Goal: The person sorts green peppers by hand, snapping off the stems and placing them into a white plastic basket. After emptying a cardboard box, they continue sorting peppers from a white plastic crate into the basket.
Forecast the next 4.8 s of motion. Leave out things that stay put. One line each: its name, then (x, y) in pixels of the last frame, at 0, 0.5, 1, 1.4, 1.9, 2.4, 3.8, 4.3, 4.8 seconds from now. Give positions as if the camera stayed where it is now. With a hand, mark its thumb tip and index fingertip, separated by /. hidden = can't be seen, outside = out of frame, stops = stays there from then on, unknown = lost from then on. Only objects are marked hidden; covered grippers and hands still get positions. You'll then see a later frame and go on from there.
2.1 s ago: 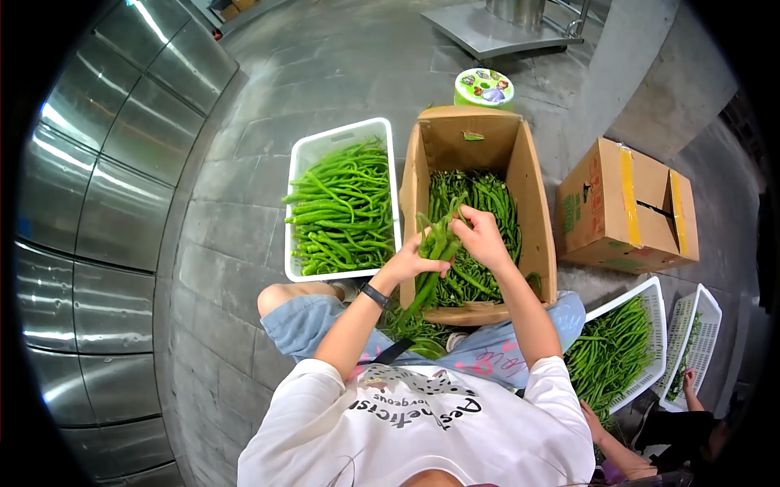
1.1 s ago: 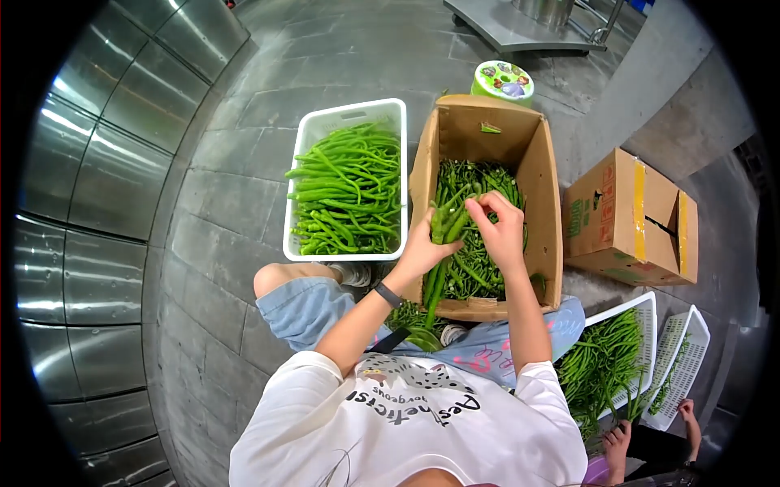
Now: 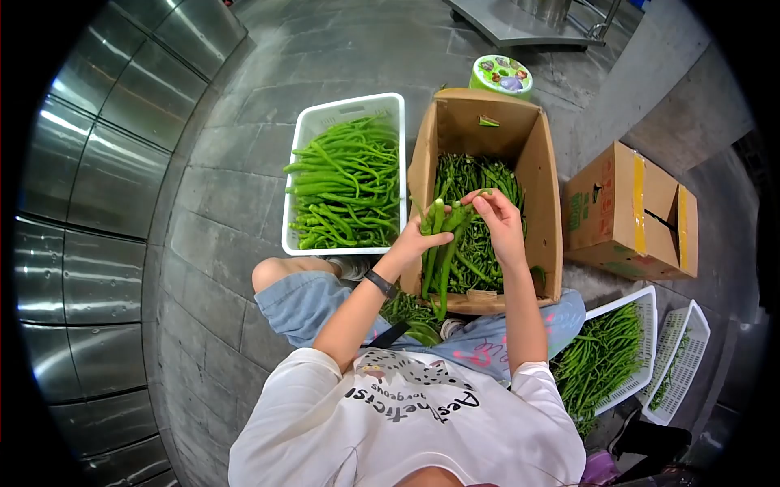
bunch of green peppers: (440, 243) (431, 245) (394, 245) (385, 247) (373, 243) (382, 247) (379, 251) (375, 253) (372, 265)
left hand: (451, 238)/(449, 208) (437, 227)/(436, 212) (385, 217)/(390, 224) (375, 221)/(372, 225) (366, 213)/(370, 213) (386, 227)/(392, 219) (383, 238)/(401, 218) (383, 239)/(399, 218) (401, 255)/(404, 244)
right hand: (477, 199)/(470, 199) (444, 212)/(443, 203) (453, 129)/(446, 115) (280, 149)/(264, 136) (385, 166)/(387, 164) (411, 194)/(405, 204) (419, 187)/(412, 199) (440, 203)/(443, 203) (363, 228)/(372, 222)

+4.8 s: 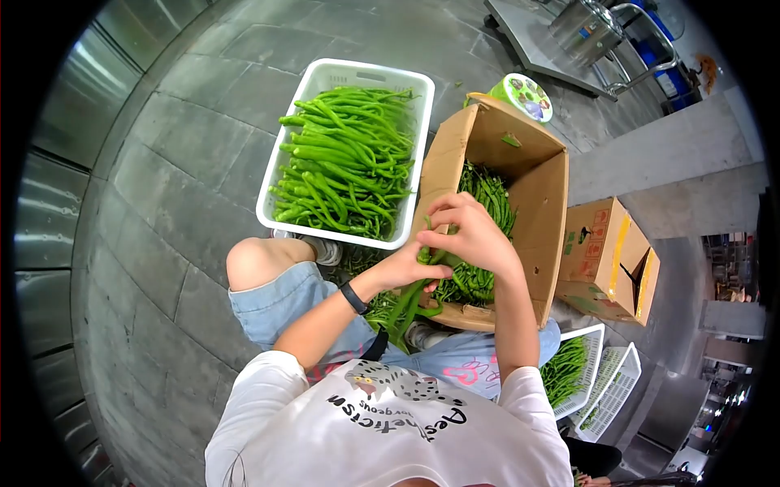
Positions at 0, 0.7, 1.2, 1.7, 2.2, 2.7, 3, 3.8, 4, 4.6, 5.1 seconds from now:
bunch of green peppers: (417, 278) (442, 279) (427, 257) (353, 132) (333, 134) hidden hidden hidden hidden hidden hidden
bunch of green peppers: hidden hidden hidden hidden hidden hidden hidden (465, 238) (486, 249) (482, 264) (457, 262)
left hand: (449, 271)/(450, 258) (457, 298)/(461, 286) (442, 270)/(453, 248) (315, 102)/(322, 98) (296, 127)/(291, 126) (362, 153)/(357, 138) (379, 165)/(378, 153) (472, 212)/(479, 205) (480, 239)/(479, 239) (479, 256)/(485, 251) (467, 223)/(474, 223)
right hand: (426, 235)/(433, 229) (450, 215)/(447, 230) (518, 195)/(507, 204) (510, 278)/(514, 272) (506, 283)/(507, 280) (455, 247)/(468, 264) (448, 223)/(466, 235) (493, 236)/(486, 230) (494, 225)/(491, 221) (516, 225)/(509, 238) (602, 239)/(584, 252)

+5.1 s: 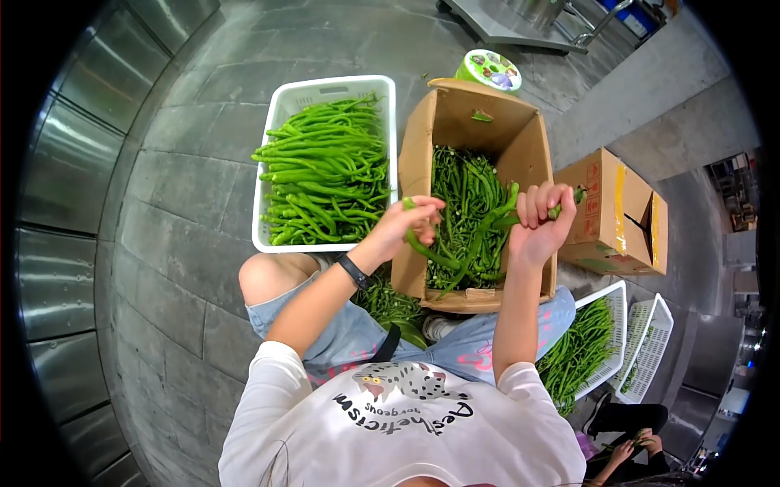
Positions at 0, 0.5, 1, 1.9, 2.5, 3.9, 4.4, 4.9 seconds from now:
bunch of green peppers: (427, 247) (439, 206) (438, 232) (413, 240) (416, 235) (410, 240) (410, 247) (338, 145)
left hand: (433, 207)/(443, 206) (435, 206)/(442, 197) (445, 221)/(453, 213) (426, 203)/(431, 204) (421, 187)/(438, 194) (430, 205)/(438, 206) (434, 221)/(442, 219) (287, 111)/(304, 112)
right hand: (571, 189)/(554, 208) (549, 176)/(531, 172) (469, 194)/(456, 204) (472, 206)/(469, 223) (501, 235)/(465, 250) (448, 177)/(441, 191) (451, 191)/(443, 209) (501, 243)/(501, 252)

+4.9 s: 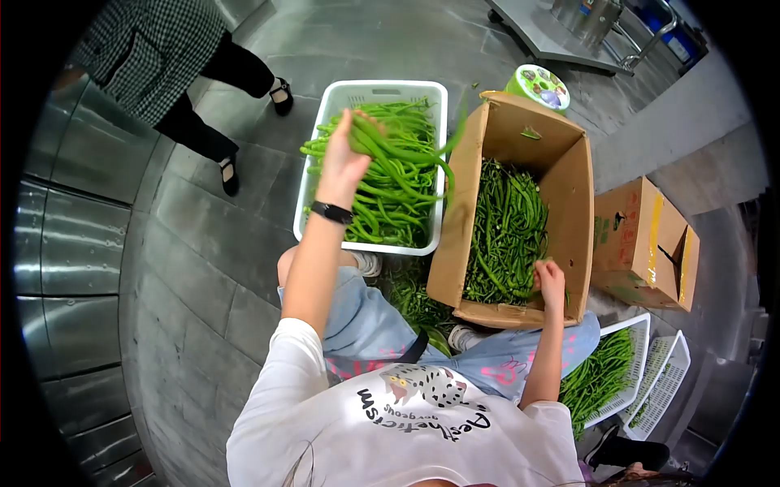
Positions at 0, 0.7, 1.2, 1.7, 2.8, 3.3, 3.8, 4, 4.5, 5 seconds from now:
bunch of green peppers: (392, 149) (368, 145) hidden hidden hidden hidden hidden hidden hidden hidden
bunch of green peppers: hidden hidden hidden hidden (502, 278) (456, 261) (458, 244) (467, 243) (494, 256) (479, 241)
left hand: (344, 110)/(361, 112) (328, 123)/(334, 123) (364, 137)/(347, 119) (462, 219)/(473, 208) (502, 286)/(505, 272) (459, 210)/(464, 218) (471, 214)/(475, 207) (480, 217)/(486, 206) (505, 262)/(505, 246) (488, 232)/(490, 230)
right hand: (538, 262)/(537, 272) (518, 280)/(522, 283) (487, 276)/(485, 274) (500, 248)/(510, 238) (528, 251)/(516, 264) (489, 273)/(492, 270) (490, 235)/(499, 230) (524, 207)/(535, 205) (513, 250)/(516, 255) (541, 214)/(537, 219)

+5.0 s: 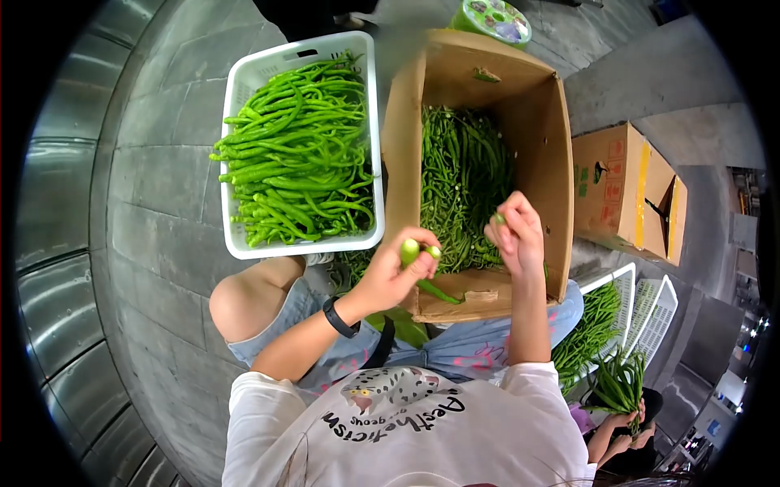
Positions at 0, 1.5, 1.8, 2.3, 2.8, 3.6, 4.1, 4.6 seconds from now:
bunch of green peppers: (419, 268) (392, 258) (415, 258) (419, 266) (419, 275) (425, 279) (383, 255) (276, 138)
left hand: (431, 256)/(434, 247) (402, 200)/(411, 191) (415, 221)/(430, 207) (435, 258)/(435, 239) (438, 278)/(443, 266) (440, 279)/(453, 260) (376, 207)/(393, 196) (227, 120)/(227, 126)
right hand: (506, 208)/(502, 214) (463, 193)/(457, 196) (419, 267)/(404, 270) (458, 244)/(450, 241) (465, 241)/(451, 246) (471, 226)/(461, 243) (461, 241)/(471, 223) (478, 263)/(484, 248)

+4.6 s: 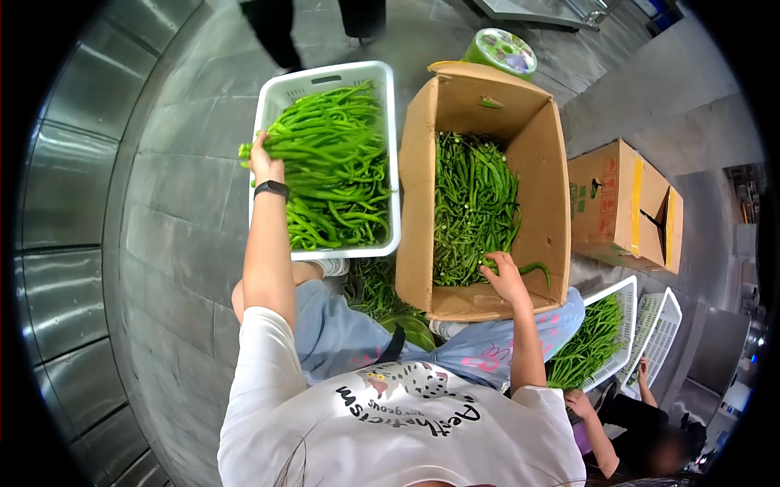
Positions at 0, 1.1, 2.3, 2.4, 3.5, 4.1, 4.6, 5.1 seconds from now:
bunch of green peppers: hidden hidden (463, 219) (442, 214) (421, 265) (430, 270) (435, 274) (442, 286)
left hand: (263, 131)/(261, 137) (396, 211)/(400, 191) (474, 170)/(478, 165) (453, 162)/(463, 155) (442, 259)/(453, 250) (454, 262)/(461, 251) (459, 269)/(465, 261) (464, 288)/(473, 280)
right hand: (484, 268)/(490, 256) (422, 216)/(438, 209) (501, 281)/(504, 264) (503, 267)/(505, 248) (472, 243)/(470, 244) (476, 240)/(476, 253) (487, 240)/(485, 246) (484, 240)/(480, 255)

